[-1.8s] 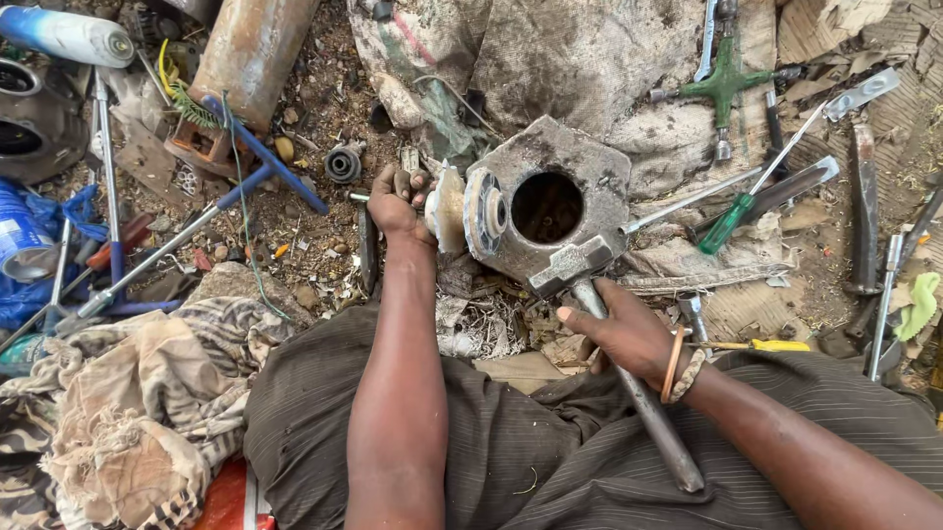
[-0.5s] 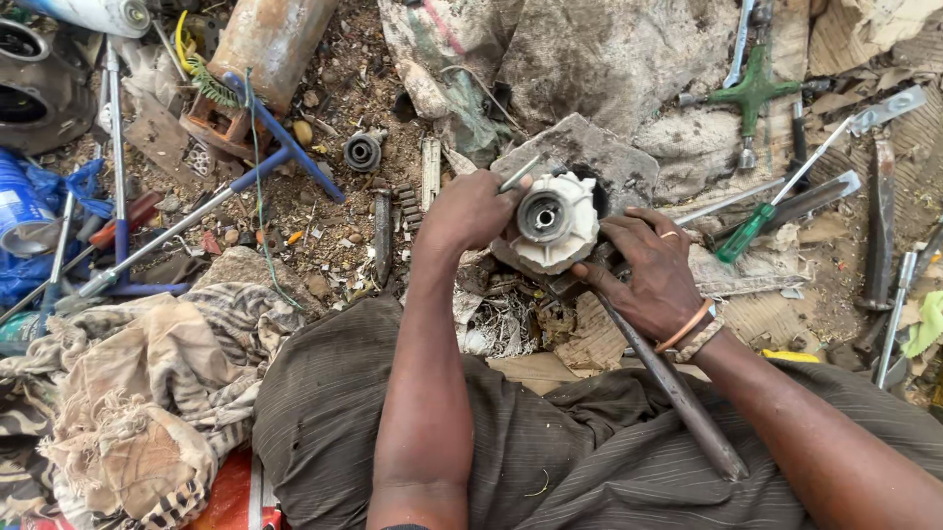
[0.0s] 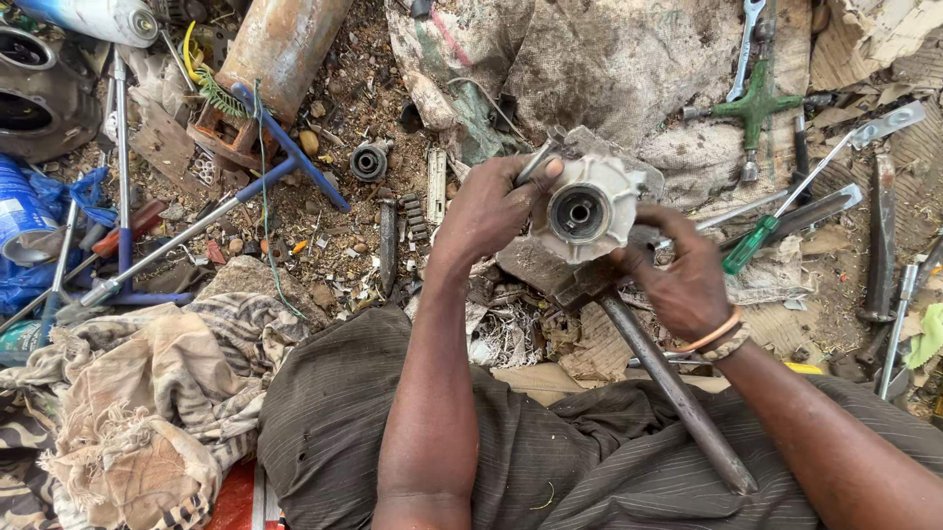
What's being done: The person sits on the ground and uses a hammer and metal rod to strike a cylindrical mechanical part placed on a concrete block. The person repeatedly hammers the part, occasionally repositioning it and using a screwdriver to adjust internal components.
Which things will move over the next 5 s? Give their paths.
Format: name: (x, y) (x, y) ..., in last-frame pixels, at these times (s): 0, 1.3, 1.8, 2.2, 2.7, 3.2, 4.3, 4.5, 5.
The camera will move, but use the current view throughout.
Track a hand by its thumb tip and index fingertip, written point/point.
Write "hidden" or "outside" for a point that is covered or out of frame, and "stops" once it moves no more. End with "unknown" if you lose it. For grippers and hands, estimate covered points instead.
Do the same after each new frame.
steel hammer with metal handle: (648, 358) (648, 346) (648, 346) (648, 346) (648, 346) (648, 346) (577, 313) (572, 320) (840, 361)
thin metal rod: (530, 166) hidden (731, 227) (724, 195) (670, 198) (644, 192) (636, 178) (635, 175) (635, 187)
round white and metal mechanical part: (586, 209) (627, 220) (634, 214) (612, 220) (613, 220) (622, 220) stops
left hand: (562, 170)/(559, 190) (585, 168)/(590, 169) (664, 225)/(667, 207) (587, 171)/(586, 166) (573, 153)/(571, 168) (596, 167)/(589, 162) (638, 165)/(609, 185) (628, 180)/(615, 169) (640, 180)/(616, 176)
right hand: (614, 250)/(629, 213) (607, 311)/(637, 275) (739, 232)/(733, 222) (777, 171)/(776, 175) (701, 182)/(710, 160) (663, 191)/(671, 181) (577, 284)/(561, 291) (562, 291)/(555, 298) (778, 334)/(752, 336)

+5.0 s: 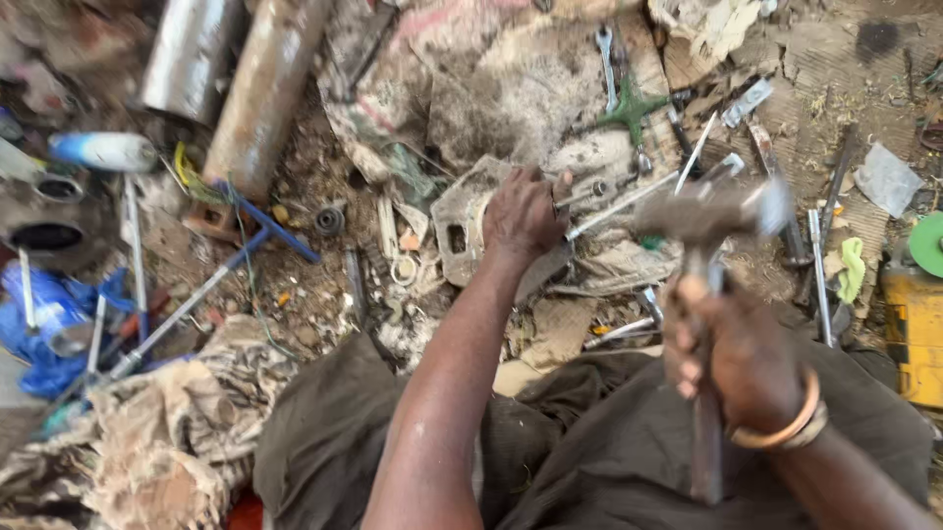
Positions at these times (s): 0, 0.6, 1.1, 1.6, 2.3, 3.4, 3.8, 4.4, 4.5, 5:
steel hammer with metal handle: (704, 302) (767, 234) (825, 222) (683, 243) (676, 242) (744, 214) (689, 228) (687, 241) (683, 241) (670, 250)
thin metal rod: (569, 199) (569, 207) (569, 209) (567, 207) (570, 191) (560, 209) (553, 200) (518, 225) (531, 209) (555, 198)
left hand: (568, 193)/(552, 193) (571, 187)/(545, 220) (569, 185)/(548, 221) (577, 197)/(550, 227) (562, 185)/(548, 221) (560, 206)/(549, 205) (606, 186)/(592, 199) (531, 232)/(528, 217) (545, 214)/(544, 198) (561, 202)/(557, 213)
right hand: (691, 298)/(676, 305) (783, 227)/(738, 237) (858, 237)/(778, 229) (696, 219)/(671, 245) (677, 209)/(662, 240) (744, 210)/(721, 247) (686, 210)/(669, 245) (668, 218)/(655, 253) (664, 221)/(651, 255) (648, 228)/(639, 260)

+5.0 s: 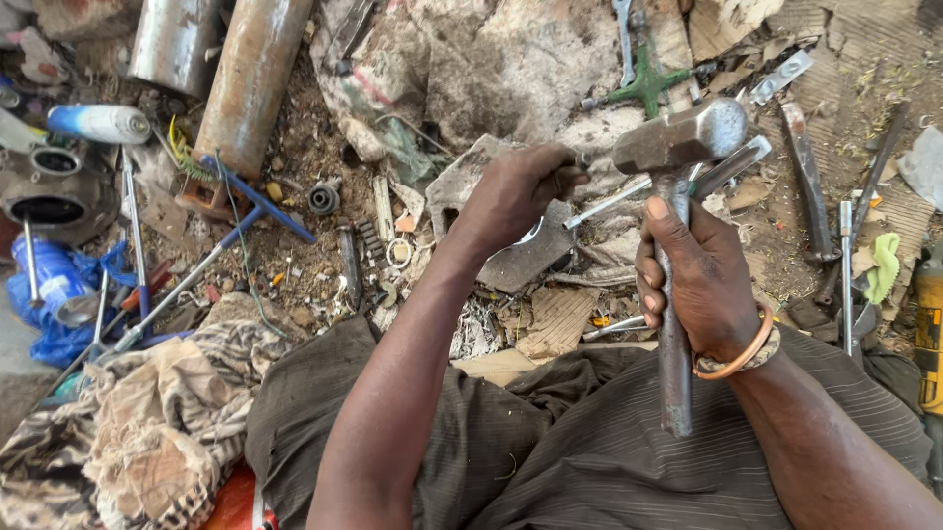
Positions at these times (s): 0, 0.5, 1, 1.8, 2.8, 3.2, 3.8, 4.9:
steel hammer with metal handle: (673, 238) (669, 242) (665, 250) (668, 245) (787, 176) (683, 202) (824, 173) (793, 167)
thin metal rod: (564, 169) (557, 150) (569, 174) (562, 164) (573, 172) (579, 165) (577, 174) (575, 179)
left hand: (570, 174)/(566, 186) (565, 145)/(567, 165) (571, 184)/(572, 185) (557, 176)/(543, 190) (569, 184)/(554, 193) (575, 184)/(560, 188) (576, 185)/(562, 190) (579, 183)/(565, 194)
right hand: (659, 208)/(648, 241) (651, 213)/(648, 250) (635, 226)/(641, 249) (653, 214)/(642, 246) (794, 154)/(748, 201) (684, 159)/(670, 214) (843, 162)/(772, 198) (824, 142)/(770, 176)

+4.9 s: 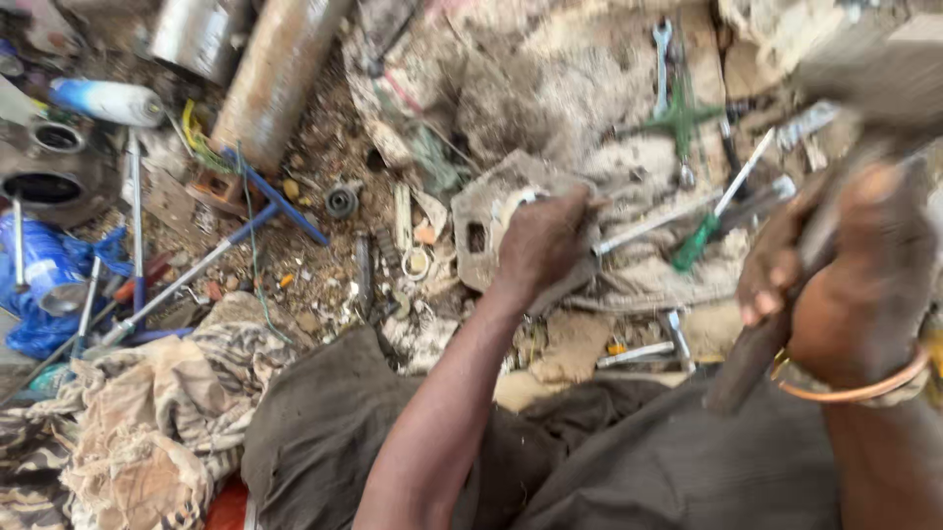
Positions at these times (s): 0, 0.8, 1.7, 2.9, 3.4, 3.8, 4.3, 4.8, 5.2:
steel hammer with metal handle: (832, 213) (856, 326) (795, 229) (737, 253) (787, 250) (652, 318) (592, 215) (550, 258) (579, 298)
thin metal rod: (592, 203) (601, 190) (598, 192) (598, 198) (597, 201) (581, 181) hidden hidden hidden
left hand: (596, 207)/(580, 217) (605, 198)/(586, 200) (602, 203)/(581, 211) (603, 206)/(586, 211) (603, 209)/(585, 219) (602, 181)/(576, 154) outside/(467, 526) outside outside
right hand: (870, 192)/(806, 220) (911, 206)/(827, 229) (769, 226)/(706, 226) (763, 227)/(735, 258) (800, 222)/(756, 245) (619, 288)/(621, 296) (553, 237)/(571, 207) (536, 335)/(540, 274) (629, 327)/(629, 281)

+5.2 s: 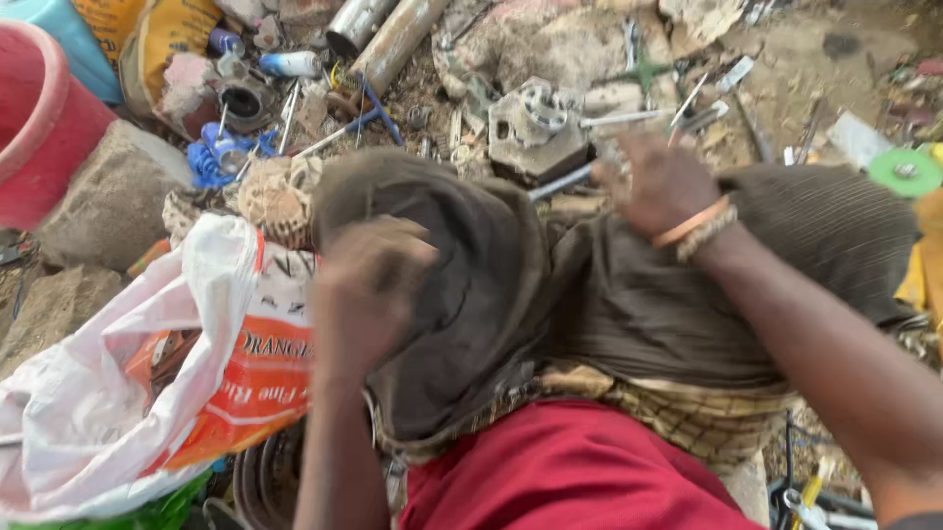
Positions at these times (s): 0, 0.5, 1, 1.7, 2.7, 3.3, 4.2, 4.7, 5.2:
steel hammer with metal handle: (575, 175) (575, 175) (575, 175) (575, 175) (575, 175) (575, 175) (575, 175) (575, 175) (597, 256)
thin metal rod: hidden hidden hidden hidden (597, 150) (607, 127) (601, 149) (604, 156) (603, 166)
round white and metal mechanical part: (538, 110) (538, 110) (538, 110) (538, 110) (553, 143) (554, 139) (553, 149) (534, 141) (534, 141)
left hand: (423, 254)/(418, 253) (390, 266)/(416, 260) (323, 324)/(355, 310) (685, 333)/(692, 343) (586, 236)/(557, 172) (584, 240)/(550, 161) (580, 238)/(553, 160) (617, 167)/(616, 147) (613, 161)/(601, 162)
right hand: (601, 161)/(602, 139) (580, 350)/(597, 331) (585, 354)/(581, 331) (658, 254)/(665, 215) (619, 140)/(622, 133) (641, 97)/(645, 91) (618, 127)/(623, 125) (597, 128)/(609, 129) (582, 268)/(598, 270)

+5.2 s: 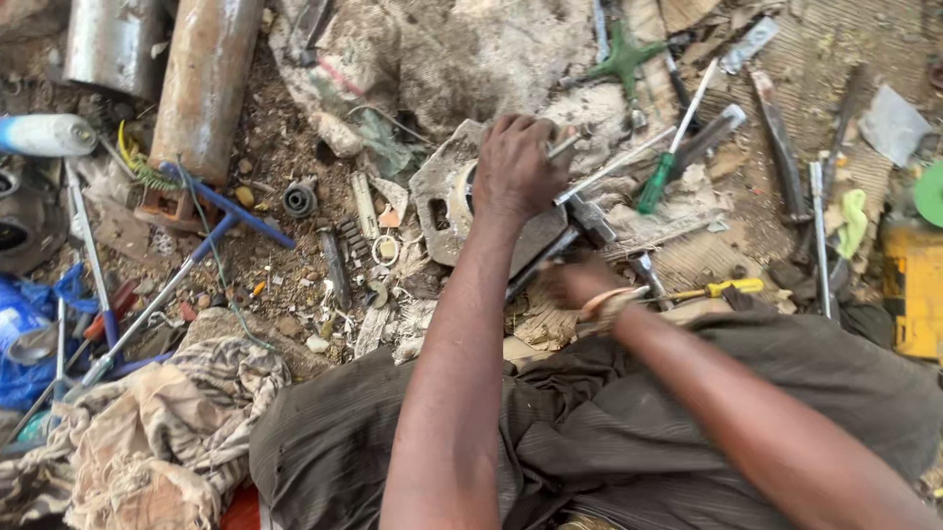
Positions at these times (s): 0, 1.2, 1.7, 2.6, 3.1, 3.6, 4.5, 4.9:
steel hammer with metal handle: (560, 247) (667, 190) (696, 173) (636, 204) (632, 204) (695, 171) (705, 177) (663, 192)
left hand: (570, 144)/(551, 141) (562, 139)/(542, 148) (567, 155)/(545, 143) (552, 136)/(540, 160) (549, 142)/(539, 162) (556, 138)/(540, 159) (552, 156)/(554, 152) (555, 154)/(545, 158)
right hand: (544, 264)/(560, 252) (639, 222)/(633, 218) (642, 217)/(649, 213) (605, 234)/(609, 232) (615, 225)/(621, 225) (671, 195)/(662, 195) (668, 201)/(684, 169) (624, 216)/(638, 172)

